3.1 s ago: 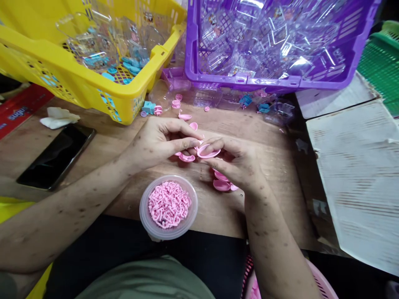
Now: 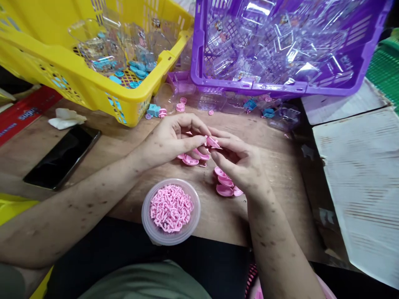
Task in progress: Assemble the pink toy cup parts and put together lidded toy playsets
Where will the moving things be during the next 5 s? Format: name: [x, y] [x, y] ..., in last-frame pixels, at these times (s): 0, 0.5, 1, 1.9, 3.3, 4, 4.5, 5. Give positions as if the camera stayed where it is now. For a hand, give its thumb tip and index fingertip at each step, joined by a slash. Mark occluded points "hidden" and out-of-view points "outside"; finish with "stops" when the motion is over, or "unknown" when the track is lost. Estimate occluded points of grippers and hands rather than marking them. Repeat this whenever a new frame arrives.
pink oval toy lid: [213, 143] [207, 150] [208, 150] [203, 138] hidden hidden hidden hidden
pink oval toy lid: hidden hidden hidden hidden [219, 159] [207, 156] [206, 152] [209, 152]
left hand: [212, 144]/[209, 138] [204, 142]/[208, 141] [204, 145]/[208, 145] [203, 142]/[203, 138] [205, 159]/[204, 160] [205, 148]/[210, 143] [209, 145]/[207, 140] [210, 148]/[208, 143]
right hand: [209, 152]/[205, 142] [205, 157]/[202, 154] [206, 157]/[203, 156] [216, 153]/[222, 143] [219, 166]/[215, 161] [207, 163]/[204, 161] [208, 157]/[208, 158] [209, 157]/[205, 158]

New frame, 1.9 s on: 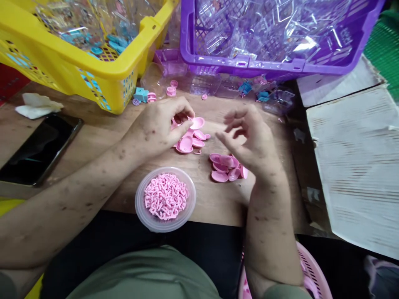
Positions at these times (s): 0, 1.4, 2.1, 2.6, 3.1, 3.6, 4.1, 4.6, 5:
pink oval toy lid: hidden [214, 145] [202, 143] [201, 137] [204, 138] [205, 136] [204, 133] [207, 127] [196, 132]
left hand: [197, 127]/[197, 123] [200, 145]/[199, 147] [199, 133]/[205, 128] [203, 130]/[201, 125] [205, 132]/[203, 127] [206, 132]/[202, 128] [208, 129]/[202, 128] [201, 130]/[215, 115] [192, 123]/[198, 117]
right hand: [211, 138]/[217, 127] [214, 153]/[210, 148] [202, 149]/[198, 148] [203, 143]/[203, 144] [204, 143]/[200, 144] [205, 143]/[201, 144] [201, 139]/[200, 139] [204, 136]/[206, 137] [205, 137]/[197, 138]

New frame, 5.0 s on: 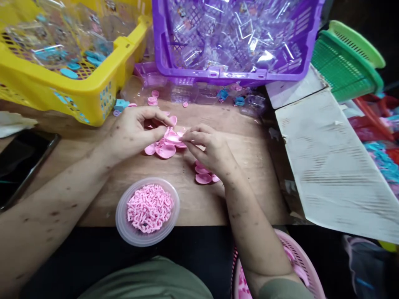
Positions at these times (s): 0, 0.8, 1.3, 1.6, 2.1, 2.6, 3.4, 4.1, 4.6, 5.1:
pink oval toy lid: hidden [221, 146] [195, 141] [194, 150] [186, 141] [182, 141] [183, 142] [167, 120] hidden hidden
left hand: [171, 130]/[176, 124] [170, 125]/[171, 120] [174, 137]/[175, 133] [174, 141]/[175, 136] [177, 140]/[178, 132] [181, 138]/[180, 133] [184, 144]/[180, 139] [163, 119]/[163, 117] [176, 134]/[179, 125] [203, 161]/[208, 160]
right hand: [185, 142]/[178, 144] [222, 143]/[218, 141] [195, 145]/[202, 143] [192, 148]/[196, 144] [180, 150]/[182, 141] [175, 150]/[180, 147] [175, 147]/[181, 147] [218, 132]/[214, 125] [209, 142]/[206, 143] [206, 143]/[204, 138]

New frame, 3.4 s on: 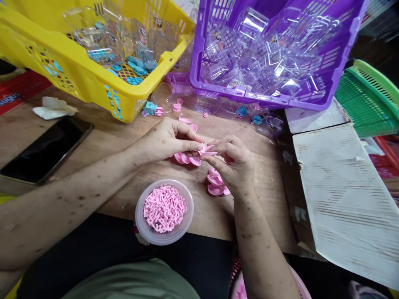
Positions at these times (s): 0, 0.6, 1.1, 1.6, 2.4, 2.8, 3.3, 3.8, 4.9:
pink oval toy lid: [208, 151] [193, 127] hidden hidden hidden hidden hidden hidden hidden
pink oval toy lid: hidden hidden hidden hidden [203, 138] [204, 137] [205, 144] [207, 146] [198, 129]
left hand: [209, 153]/[204, 147] [190, 126]/[189, 124] [200, 142]/[202, 134] [218, 171]/[222, 171] [205, 149]/[206, 135] [209, 143]/[211, 129] [210, 153]/[213, 138] [212, 154]/[206, 143] [197, 142]/[205, 125]
right hand: [200, 154]/[204, 155] [236, 146]/[233, 139] [223, 154]/[221, 155] [221, 154]/[220, 150] [211, 151]/[215, 147] [207, 158]/[209, 155] [205, 157]/[206, 159] [202, 158]/[207, 159] [232, 135]/[217, 133]

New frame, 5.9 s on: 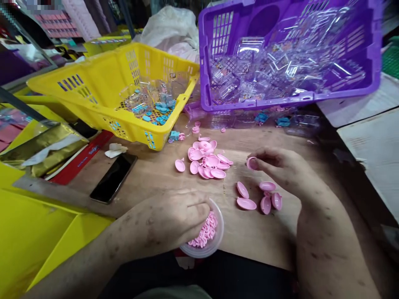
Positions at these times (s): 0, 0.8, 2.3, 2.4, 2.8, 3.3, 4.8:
pink oval toy lid: hidden [216, 172] [216, 170] [216, 170] [212, 159] hidden hidden
left hand: [203, 220]/[198, 228] [208, 157]/[207, 151] [213, 165]/[214, 163] [213, 166]/[214, 163] [209, 159]/[210, 157] [193, 214]/[191, 217] [192, 219]/[195, 219]

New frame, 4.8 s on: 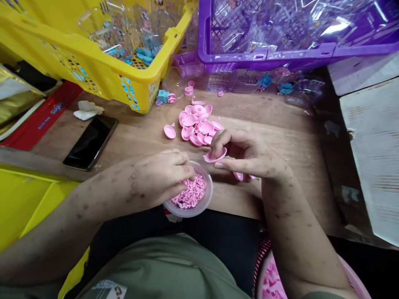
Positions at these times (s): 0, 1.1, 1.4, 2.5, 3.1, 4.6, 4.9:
pink oval toy lid: [215, 155] [220, 156] [221, 153] [212, 145] hidden hidden hidden
pink oval toy lid: hidden hidden hidden hidden [242, 173] [220, 143] [220, 143]
left hand: [183, 183]/[186, 184] [207, 150]/[207, 139] [206, 147]/[207, 140] [211, 141]/[204, 143] [186, 133]/[185, 128] [217, 137]/[207, 129] [220, 139]/[210, 135]
right hand: [212, 167]/[218, 160] [217, 175]/[224, 167] [214, 173]/[218, 162] [207, 154]/[207, 152] [245, 155]/[246, 151] [214, 160]/[217, 156] [213, 158]/[215, 153]

